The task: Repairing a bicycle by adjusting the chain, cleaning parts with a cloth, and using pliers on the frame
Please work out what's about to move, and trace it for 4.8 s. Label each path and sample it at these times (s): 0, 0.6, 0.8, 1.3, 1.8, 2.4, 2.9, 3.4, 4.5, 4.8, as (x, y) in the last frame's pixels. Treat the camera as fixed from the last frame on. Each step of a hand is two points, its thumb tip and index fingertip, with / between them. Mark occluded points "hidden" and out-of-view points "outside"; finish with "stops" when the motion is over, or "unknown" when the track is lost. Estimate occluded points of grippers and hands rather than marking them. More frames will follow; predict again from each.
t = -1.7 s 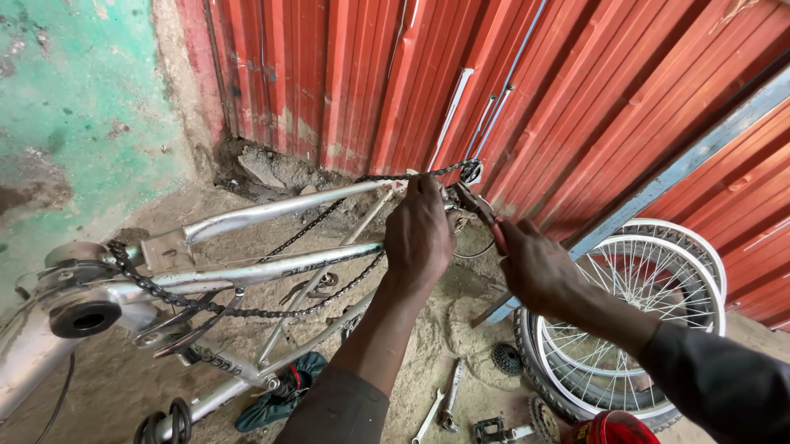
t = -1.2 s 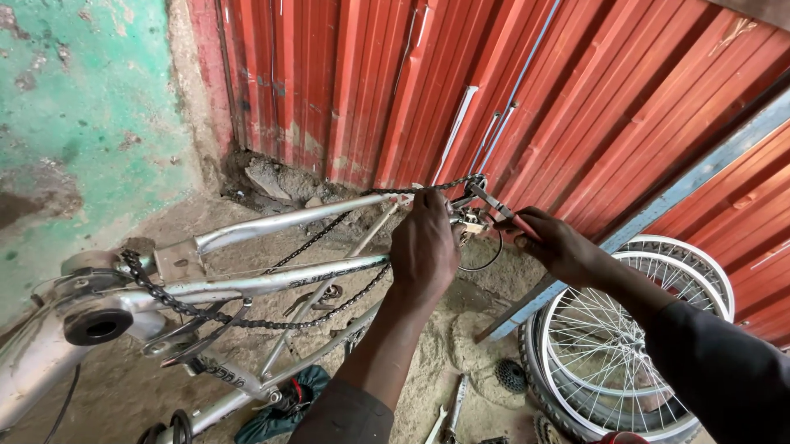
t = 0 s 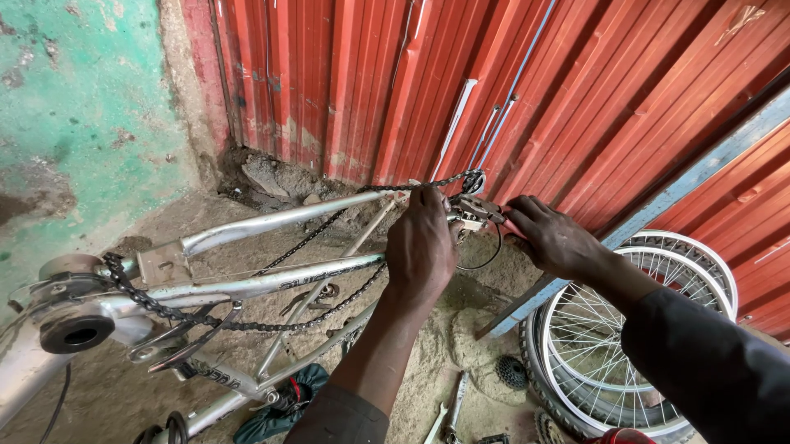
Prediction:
right hand: (507, 238)/(508, 222) (500, 273)/(501, 258) (511, 245)/(509, 232) (520, 246)/(506, 227) (514, 247)/(508, 234) (518, 243)/(509, 233) (523, 238)/(512, 221) (516, 232)/(511, 218) (509, 222)/(510, 217) (518, 254)/(518, 241)

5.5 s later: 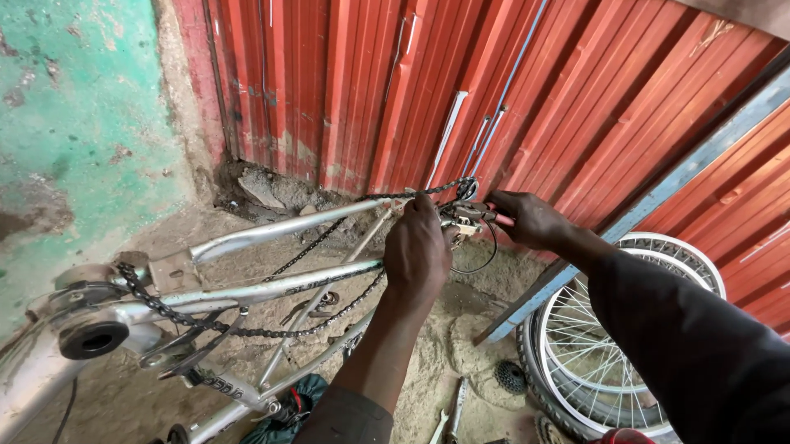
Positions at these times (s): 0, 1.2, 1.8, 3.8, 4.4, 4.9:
red-handled pliers: (489, 215) (509, 258) (475, 294) hidden hidden outside
left hand: (452, 231)/(420, 210) (455, 239)/(433, 223) (236, 278)/(237, 257) (259, 281)/(255, 277) (250, 281)/(246, 261) (252, 287)/(247, 265)
right hand: (490, 221)/(495, 215) (494, 267)/(495, 270) (459, 296)/(459, 279) unknown

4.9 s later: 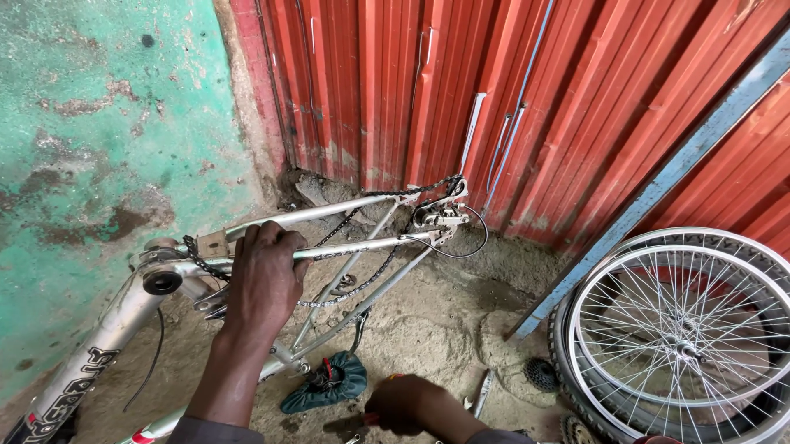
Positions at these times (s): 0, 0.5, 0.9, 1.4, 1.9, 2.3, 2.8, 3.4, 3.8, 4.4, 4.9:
red-handled pliers: (372, 418) (454, 304) (491, 227) (473, 235) (485, 234) (479, 235) (476, 236) (460, 234) (453, 230) (450, 233) (451, 273)
left hand: (302, 263)/(298, 246) (357, 243)/(345, 224) (444, 233)/(420, 199) (449, 228)/(425, 209) (443, 228)/(418, 216) (447, 221)/(417, 218) (441, 221)/(415, 221) (418, 225)/(413, 222) (424, 234)/(441, 235) (413, 217)/(419, 225) (369, 245)/(382, 227)
right hand: (381, 428)/(384, 434) (457, 317)/(439, 308) (494, 243)/(478, 238) (502, 231)/(467, 236) (496, 228)/(472, 243) (488, 228)/(464, 236) (480, 230)/(460, 238) (462, 230)/(440, 232) (456, 225)/(433, 224) (460, 223)/(428, 221) (444, 291)/(422, 278)

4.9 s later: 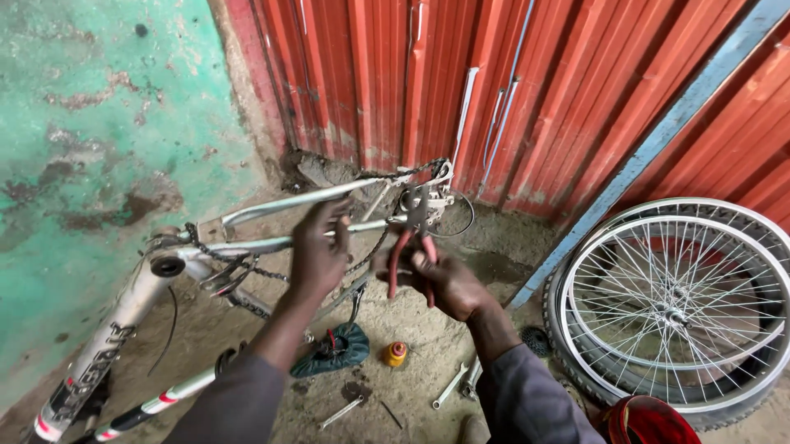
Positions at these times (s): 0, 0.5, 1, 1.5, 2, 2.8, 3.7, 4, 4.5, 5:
red-handled pliers: (415, 242) (357, 436) hidden hidden hidden outside stops
dirty white cloth: hidden hidden hidden hidden hidden outside outside outside outside (300, 428)
left hand: (340, 219)/(351, 202) (233, 278)/(232, 256) (209, 281)/(204, 258) (202, 281)/(171, 261) (217, 293)/(206, 271) (285, 381)/(276, 373) (297, 416)/(288, 428) (262, 405)/(255, 403) outside/(306, 393) (301, 368)/(303, 390)
right hand: (411, 260)/(393, 249) (378, 440)/(373, 433) (353, 421)/(338, 422) (348, 443)/(336, 419) outside/(334, 424) (385, 429)/(387, 425) outside outside (365, 325)/(358, 339) (370, 310)/(370, 300)

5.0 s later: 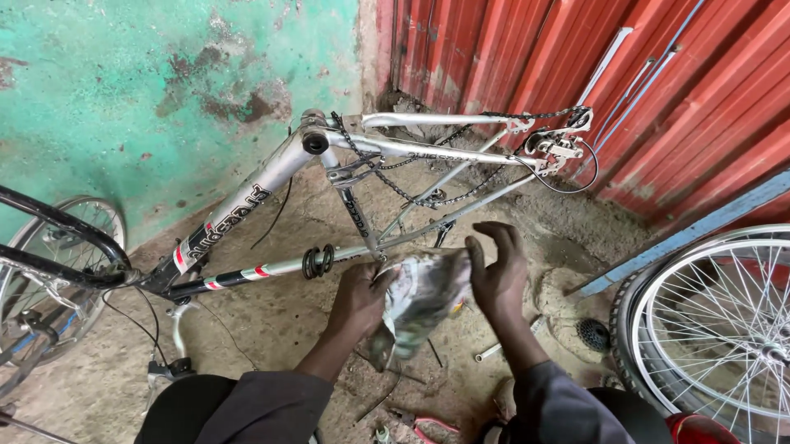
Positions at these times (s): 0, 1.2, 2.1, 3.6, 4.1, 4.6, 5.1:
dirty white cloth: (417, 302) (383, 288) (410, 259) (428, 301) (433, 278) (433, 280) (412, 295)
left hand: (393, 273)/(389, 293) (346, 243)/(372, 245) (360, 241)/(402, 232) (433, 275)/(414, 276) (432, 260)/(421, 242) (424, 252)/(412, 257) (380, 232)/(386, 242)
right hand: (467, 242)/(469, 233) (409, 286)/(368, 260) (401, 272)/(395, 231) (480, 220)/(458, 246) (471, 230)/(421, 220) (463, 245)/(434, 241) (421, 270)/(396, 264)

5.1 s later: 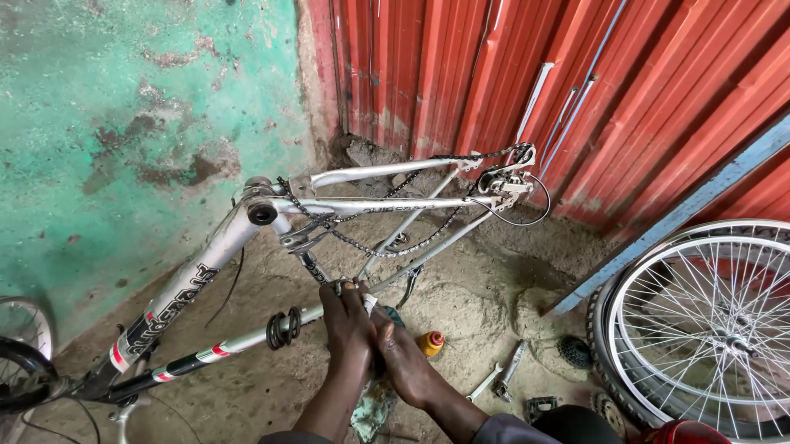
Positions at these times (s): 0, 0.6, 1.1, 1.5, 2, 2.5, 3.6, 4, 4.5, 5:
dirty white cloth: (374, 370) (401, 342) (375, 367) (363, 377) (368, 371) (403, 358) (398, 354) (383, 368) (344, 306) (376, 290)
left hand: (343, 288)/(352, 296) (387, 297)/(394, 301) (341, 288)/(344, 293) (322, 276)/(342, 298) (335, 275)/(375, 286) (386, 297)/(388, 289) (377, 306)/(363, 298) (355, 313)/(344, 310) (352, 308)/(364, 303) (372, 307)/(352, 283)
right hand: (386, 330)/(364, 320) (437, 306)/(393, 255) (397, 324)/(355, 285) (402, 331)/(348, 294) (362, 333)/(364, 298) (395, 293)/(395, 290) (390, 301)/(394, 287) (381, 304)/(389, 288) (371, 321)/(371, 308) (396, 318)/(368, 299)

